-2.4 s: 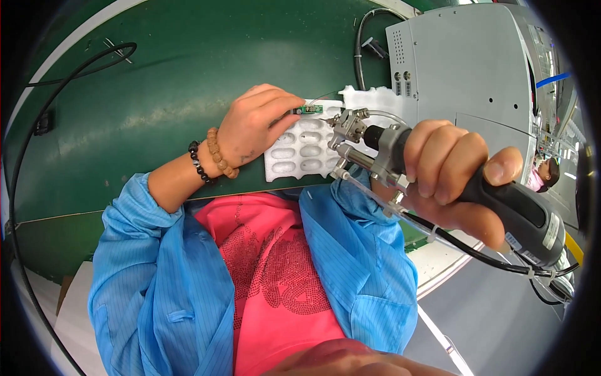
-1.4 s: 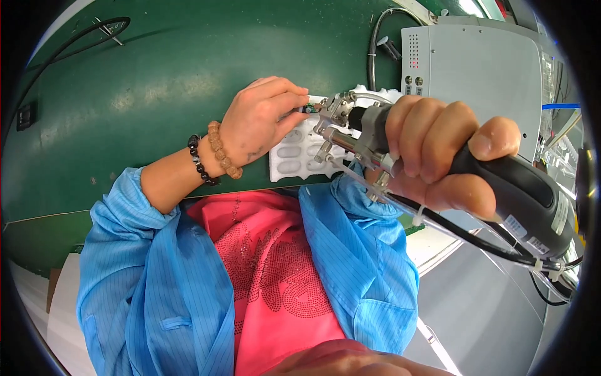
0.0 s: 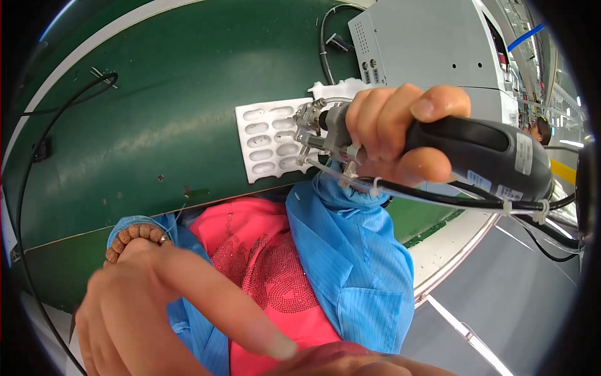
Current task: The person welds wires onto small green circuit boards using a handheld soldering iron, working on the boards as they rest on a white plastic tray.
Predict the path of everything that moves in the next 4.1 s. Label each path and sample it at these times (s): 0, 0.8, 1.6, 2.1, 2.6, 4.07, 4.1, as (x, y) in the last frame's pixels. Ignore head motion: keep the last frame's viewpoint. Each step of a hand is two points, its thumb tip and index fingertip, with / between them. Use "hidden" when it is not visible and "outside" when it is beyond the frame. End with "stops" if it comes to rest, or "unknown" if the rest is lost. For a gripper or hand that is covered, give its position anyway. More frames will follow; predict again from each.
handheld soldering iron: (418, 139) (418, 145) (406, 138) (401, 139) (430, 164) (415, 152) (412, 149)
small green circuit board assembly: hidden hidden hidden hidden outside (275, 111) (275, 112)
left hand: (244, 325)/(254, 338) (189, 374)/outside (254, 312)/(275, 365) (248, 273)/(278, 301) (260, 34)/(271, 26) (267, 123)/(270, 108) (267, 124)/(271, 107)
right hand: (438, 205)/(424, 100) (436, 213)/(424, 102) (456, 199)/(432, 119) (462, 201)/(440, 123) (440, 236)/(445, 160) (442, 232)/(440, 138) (439, 231)/(437, 135)

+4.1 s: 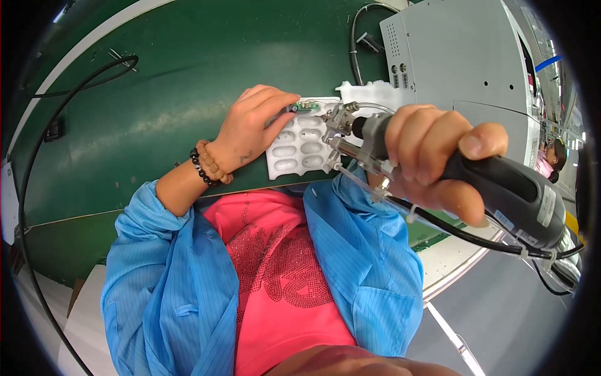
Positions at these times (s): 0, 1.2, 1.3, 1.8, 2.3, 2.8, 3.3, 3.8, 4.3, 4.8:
handheld soldering iron: (448, 161) (365, 91) (346, 80) (478, 190) (459, 166) (454, 169) (455, 172) (460, 176) (472, 167) (470, 166)
small green circuit board assembly: (300, 107) (286, 106) (281, 105) (287, 96) hidden hidden hidden hidden hidden hidden
left hand: (289, 118)/(294, 101) (287, 121)/(292, 104) (286, 120)/(291, 103) (292, 106)/(289, 89) (302, 109)/(307, 87) (298, 135)/(296, 127) (299, 132)/(295, 120) (306, 8)/outside outside (315, 20)/(319, 7)
right hand: (465, 248)/(475, 149) (423, 178)/(391, 61) (407, 166)/(373, 49) (487, 268)/(504, 191) (463, 237)/(469, 159) (459, 234)/(464, 156) (464, 239)/(468, 160) (461, 242)/(467, 163) (471, 239)/(473, 167) (470, 245)/(479, 160)

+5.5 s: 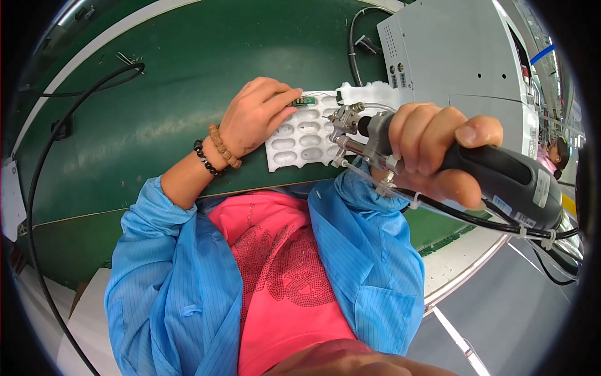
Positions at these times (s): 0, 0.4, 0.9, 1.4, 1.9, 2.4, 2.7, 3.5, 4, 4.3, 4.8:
handheld soldering iron: (449, 154) (420, 114) (387, 93) (383, 90) (405, 120) (402, 120) (400, 121) (373, 97) (365, 98) (467, 168) (460, 159)
small green circuit board assembly: (299, 102) (273, 89) (259, 88) (260, 89) (257, 92) (253, 92) (245, 98) (260, 96) (263, 106) (263, 93) hidden
left hand: (293, 109)/(298, 95) (295, 113)/(290, 97) (291, 116)/(290, 99) (296, 115)/(290, 100) (291, 109)/(293, 99) (291, 110)/(289, 102) (290, 111)/(285, 98) (292, 118)/(290, 103) (297, 120)/(295, 106) (295, 114)/(291, 100) outside
right hand: (462, 228)/(472, 141) (465, 208)/(445, 89) (451, 193)/(409, 57) (449, 184)/(404, 55) (463, 224)/(435, 100) unknown

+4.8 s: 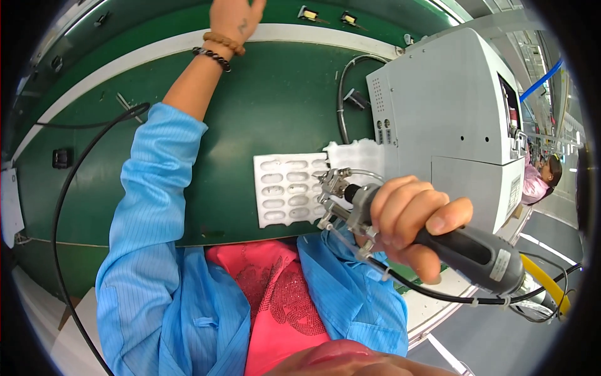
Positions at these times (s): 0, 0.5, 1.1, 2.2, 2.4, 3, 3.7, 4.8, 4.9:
handheld soldering iron: (423, 232) (422, 216) (423, 239) (329, 146) (329, 133) (444, 226) (425, 210) (404, 211) (411, 212)
small green circuit board assembly: (309, 14) (300, 82) (289, 175) (258, 152) (260, 148) (274, 102) hidden hidden hidden
small green circuit board assembly: (349, 19) (349, 19) (349, 19) (349, 19) (349, 19) (349, 19) (291, 8) (286, 157) (288, 160)
left hand: outside (305, 14)/(304, 7) (282, 171)/(287, 156) (281, 171)/(283, 156) (282, 170)/(287, 154) (276, 114)/(273, 96) (288, 13)/(296, 4) (282, 167)/(283, 149) (283, 169)/(286, 152)
right hand: (424, 292)/(437, 227) (422, 282)/(433, 215) (440, 308)/(448, 237) (364, 221)/(354, 116) (367, 182)/(350, 101) (460, 291)/(473, 225) (413, 280)/(434, 207) (421, 287)/(437, 197) (428, 284)/(442, 198)

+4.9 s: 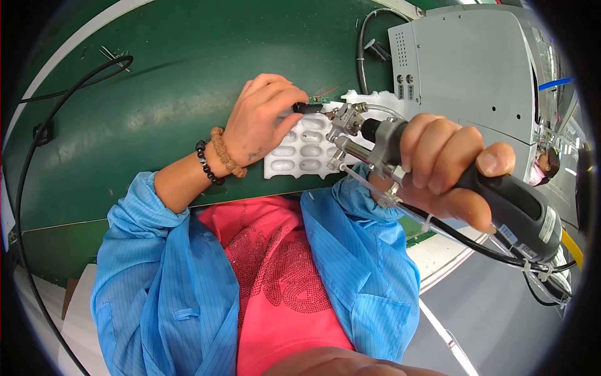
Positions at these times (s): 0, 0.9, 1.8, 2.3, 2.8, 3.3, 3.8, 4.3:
handheld soldering iron: (460, 173) (441, 152) (472, 207) (482, 220) (483, 209) (477, 209) (478, 208) (482, 217)
small green circuit board assembly: (304, 106) (305, 110) (295, 22) hidden hidden hidden hidden hidden
left hand: (296, 115)/(301, 98) (301, 119)/(303, 104) (285, 42)/(285, 13) unknown
right hand: (471, 245)/(491, 165) (470, 241)/(475, 146) (463, 230)/(478, 180) (470, 224)/(488, 193) (464, 224)/(478, 185) (456, 228)/(471, 183) (457, 233)/(470, 182) (472, 251)/(478, 185)

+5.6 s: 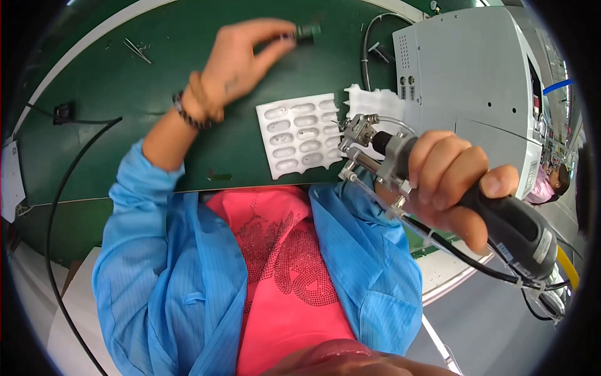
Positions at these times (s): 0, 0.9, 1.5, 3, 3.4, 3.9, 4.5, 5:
handheld soldering iron: (462, 190) (399, 143) (373, 127) (451, 171) (446, 187) (434, 196) (372, 147) (324, 131)
small green circuit board assembly: (299, 35) (301, 113) (302, 117) hidden hidden hidden hidden hidden
small green circuit board assembly: hidden hidden hidden outside (279, 15) (298, 110) (308, 118) (308, 121)
left hand: (290, 36)/(290, 21) (291, 121)/(293, 104) (292, 125)/(294, 111) outside (276, 23)/(282, 6) (285, 124)/(292, 106) (288, 126)/(291, 110) (282, 130)/(286, 114)
right hand: (468, 267)/(492, 194) (430, 228)/(432, 122) (416, 229)/(394, 107) (432, 240)/(448, 169) (434, 254)/(460, 182) (433, 269)/(467, 183) (403, 236)/(401, 127) (333, 220)/(355, 107)

